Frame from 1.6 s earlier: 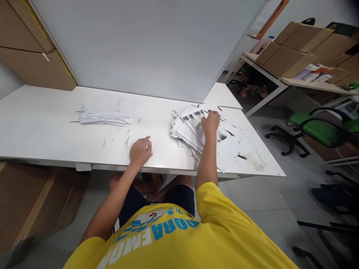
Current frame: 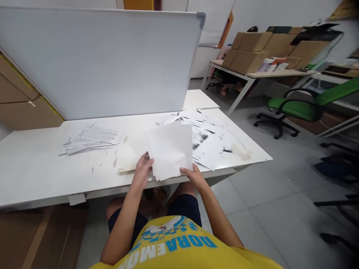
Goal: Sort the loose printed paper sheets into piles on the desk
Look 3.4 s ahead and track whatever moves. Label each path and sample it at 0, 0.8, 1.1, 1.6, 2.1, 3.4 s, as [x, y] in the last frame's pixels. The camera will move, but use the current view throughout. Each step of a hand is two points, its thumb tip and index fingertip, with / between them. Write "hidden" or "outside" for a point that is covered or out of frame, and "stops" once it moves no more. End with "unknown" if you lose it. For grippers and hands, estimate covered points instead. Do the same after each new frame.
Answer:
bunch of white sheets with blank backs: [170, 150] [168, 169] [159, 151] [155, 149] [153, 147] [155, 160]
left hand: [153, 157]/[149, 151] [151, 157]/[151, 147] [153, 155]/[152, 151] [142, 143]/[139, 141] [140, 156]/[143, 146] [128, 154]/[128, 156]
right hand: [180, 167]/[181, 164] [176, 157]/[173, 151] [173, 153]/[172, 149] [174, 154]/[170, 149] [174, 162]/[173, 157] [171, 164]/[170, 160]

